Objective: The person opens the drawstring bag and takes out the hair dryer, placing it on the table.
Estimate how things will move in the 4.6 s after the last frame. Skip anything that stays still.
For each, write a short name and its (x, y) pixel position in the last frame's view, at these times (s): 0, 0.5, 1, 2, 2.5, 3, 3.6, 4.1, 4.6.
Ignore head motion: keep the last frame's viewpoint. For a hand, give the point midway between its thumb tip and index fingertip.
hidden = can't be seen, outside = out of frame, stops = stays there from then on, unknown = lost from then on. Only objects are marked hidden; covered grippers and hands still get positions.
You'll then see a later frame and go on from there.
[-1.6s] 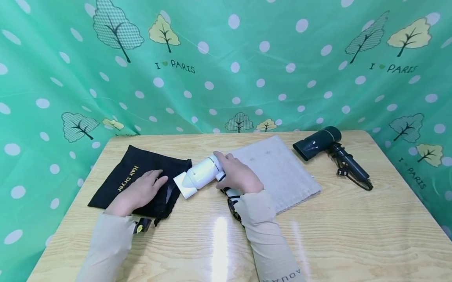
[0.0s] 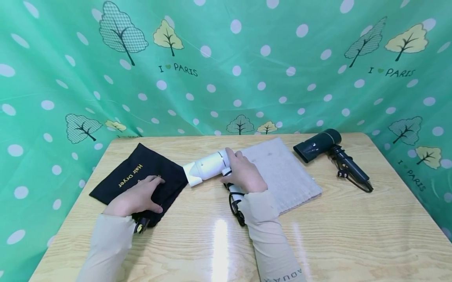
white hair dryer: (215, 168) (215, 168) (216, 166) (219, 162) stops
left hand: (161, 197) (171, 187) (169, 189) (170, 180) (171, 187) (167, 199) (173, 182) (185, 171) (195, 172)
right hand: (221, 164) (223, 163) (223, 161) (227, 160) (228, 156) (228, 155) (226, 151) (229, 149) (247, 163)

